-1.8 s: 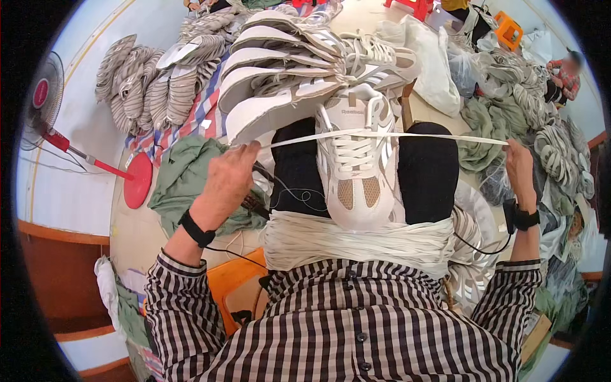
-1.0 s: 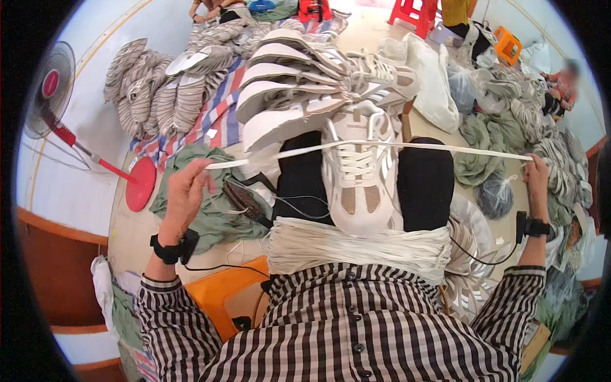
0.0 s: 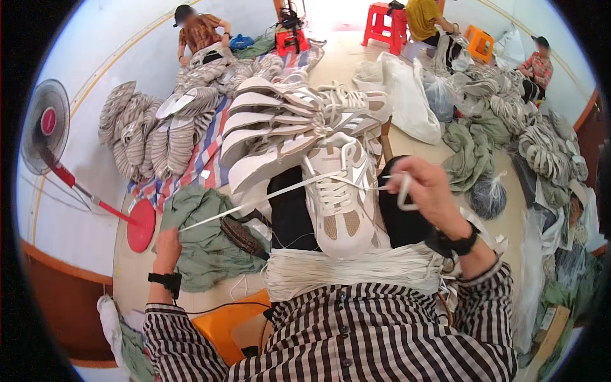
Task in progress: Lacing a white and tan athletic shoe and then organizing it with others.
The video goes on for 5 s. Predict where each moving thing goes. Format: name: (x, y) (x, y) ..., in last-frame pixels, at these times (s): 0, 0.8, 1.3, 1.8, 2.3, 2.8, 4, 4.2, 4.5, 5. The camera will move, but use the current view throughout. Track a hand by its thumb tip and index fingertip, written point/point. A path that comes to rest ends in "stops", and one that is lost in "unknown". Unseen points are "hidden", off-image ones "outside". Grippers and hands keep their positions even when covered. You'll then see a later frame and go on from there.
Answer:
white and tan shoe upper: (338, 201) (340, 199) (338, 201) (337, 202) (339, 203) (337, 202) (339, 205) (341, 204) (334, 186) (338, 220)
white shoelace: (336, 178) (336, 179) (335, 181) (336, 182) (338, 182) (335, 181) (335, 185) (337, 184) (328, 182) (335, 219)
left hand: (174, 236)/(174, 236) (197, 230)/(199, 225) (307, 180)/(311, 174) (306, 176)/(308, 171) (306, 177)/(306, 180) (296, 181)/(300, 176) (313, 178)/(316, 175) (318, 174)/(317, 173) (370, 237)/(370, 229) (421, 352)/(428, 336)
right hand: (398, 176)/(394, 175) (359, 167)/(364, 163) (354, 167)/(358, 164) (355, 168)/(359, 165) (358, 170)/(360, 167) (367, 166)/(361, 161) (350, 173)/(353, 167) (349, 172)/(353, 168) (336, 153)/(339, 154) (240, 186)/(236, 178)

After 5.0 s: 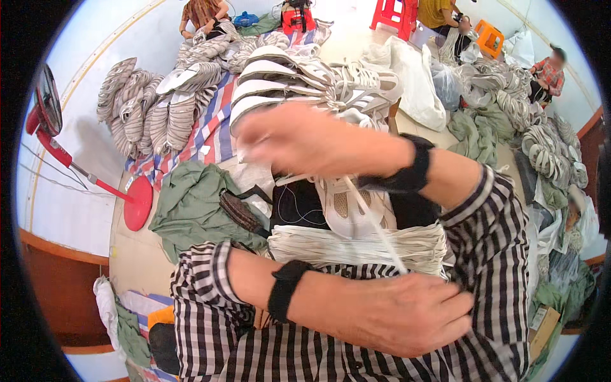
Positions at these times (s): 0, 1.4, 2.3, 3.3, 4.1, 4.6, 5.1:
white and tan shoe upper: (353, 196) (353, 196) (350, 177) stops
white shoelace: (355, 193) (348, 146) stops
left hand: (433, 337)/(441, 319) (295, 156)/(300, 155) (219, 178)/(222, 178) (322, 132)/(326, 133) (306, 155)/(308, 139) (294, 145)/(294, 137) (296, 148)/(300, 146)
right hand: (251, 155)/(246, 147) (398, 132)/(396, 131) (368, 152)/(375, 154) (367, 131)/(365, 128) (389, 136)/(387, 134) (388, 137)/(386, 133) (407, 139)/(404, 134)

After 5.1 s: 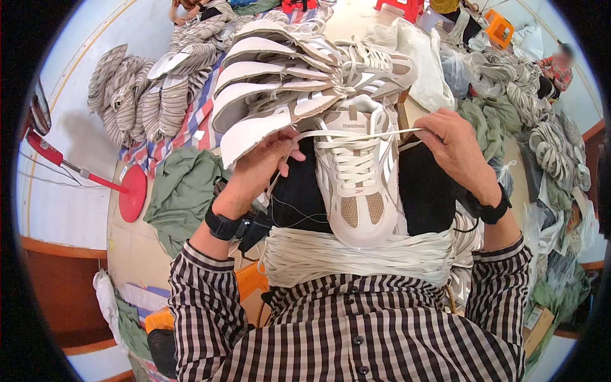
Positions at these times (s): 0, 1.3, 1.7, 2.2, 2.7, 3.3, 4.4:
left hand: (292, 141)/(297, 139) (213, 207)/(214, 203) (190, 192)/(195, 164) (160, 201)/(159, 200) (187, 205)/(186, 207) (260, 184)/(273, 172) (315, 144)/(318, 137)
right hand: (422, 133)/(419, 128) (503, 145)/(503, 144) (500, 159)/(498, 158) (479, 156)/(479, 151) (391, 132)/(388, 125) (392, 131)/(386, 124) (383, 133)/(389, 134)

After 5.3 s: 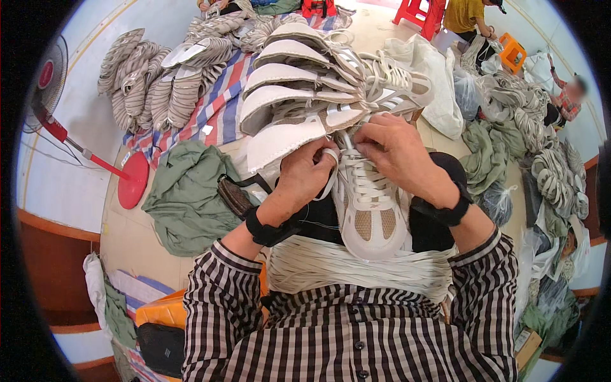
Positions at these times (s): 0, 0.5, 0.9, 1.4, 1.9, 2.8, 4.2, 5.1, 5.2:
white shoelace: (365, 172) (365, 173) (370, 151) (369, 158) (366, 165) (371, 168) (369, 166) (369, 160) (370, 161)
left hand: (330, 152)/(331, 151) (336, 151)/(338, 146) (336, 151)/(340, 148) (338, 155)/(348, 141) (327, 163)/(333, 154) (332, 167)/(339, 161) (336, 148)/(330, 156) (343, 161)/(340, 158) (343, 161)/(340, 161)
right hand: (365, 144)/(363, 138) (365, 148)/(362, 142) (481, 128)/(482, 125) (413, 132)/(410, 120) (391, 152)/(399, 147) (403, 203)/(419, 208) (412, 177)/(423, 184) (416, 124)/(423, 140) (413, 129)/(419, 145)

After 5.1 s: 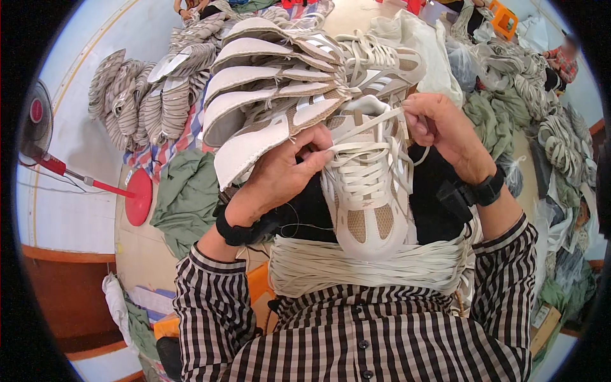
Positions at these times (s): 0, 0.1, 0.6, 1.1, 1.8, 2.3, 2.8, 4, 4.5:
white and tan shoe upper: (367, 191) (366, 191) (367, 191) (367, 193) (366, 190) (361, 188) (362, 185) (366, 167) (342, 183)
white shoelace: (362, 150) (362, 151) (361, 152) (369, 155) (370, 150) (355, 147) (352, 144) (352, 132) (352, 132)
bundle of shoe uppers: (272, 91) (272, 91) (272, 91) (272, 91) (272, 91) (272, 91) (272, 91) (290, 50) (303, 29)
left hand: (329, 156)/(326, 153) (329, 157)/(326, 157) (315, 138)/(318, 131) (365, 134)/(371, 125) (363, 137)/(361, 134) (219, 203)/(219, 201) (198, 203)/(197, 203) (237, 18)/outside outside
right hand: (407, 105)/(417, 122) (403, 111)/(413, 128) (401, 108)/(402, 107) (398, 138)/(393, 129) (401, 120)/(392, 132) (409, 117)/(402, 131) (393, 125)/(387, 132) (405, 156)/(401, 120) (384, 174)/(372, 146)

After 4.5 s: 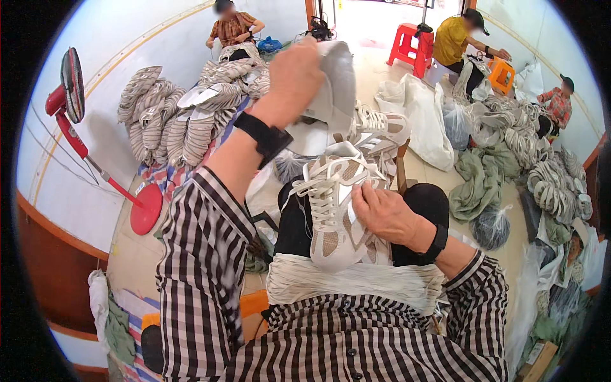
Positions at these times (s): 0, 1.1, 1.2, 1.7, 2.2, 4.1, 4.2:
white and tan shoe upper: (336, 212) (385, 235) (384, 238) (370, 242) (354, 234) (371, 251) (371, 251)
bundle of shoe uppers: (320, 95) (276, 136) (279, 137) (283, 131) (268, 127) (299, 130) (298, 129)
unlaced white and tan shoe upper: hidden (342, 199) (344, 202) (337, 202) (321, 190) (349, 210) (344, 211)
left hand: (307, 65)/(304, 53) (223, 165)/(232, 146) (230, 179)/(237, 158) (312, 164)/(311, 162) (290, 158)/(290, 149) (297, 165)/(322, 160) (297, 164)/(323, 159)
right hand: (368, 208)/(360, 186) (377, 187)/(379, 164) (381, 196)/(382, 176) (376, 224)/(371, 221) (354, 249)/(360, 229) (388, 214)/(392, 189) (386, 207)/(390, 181)

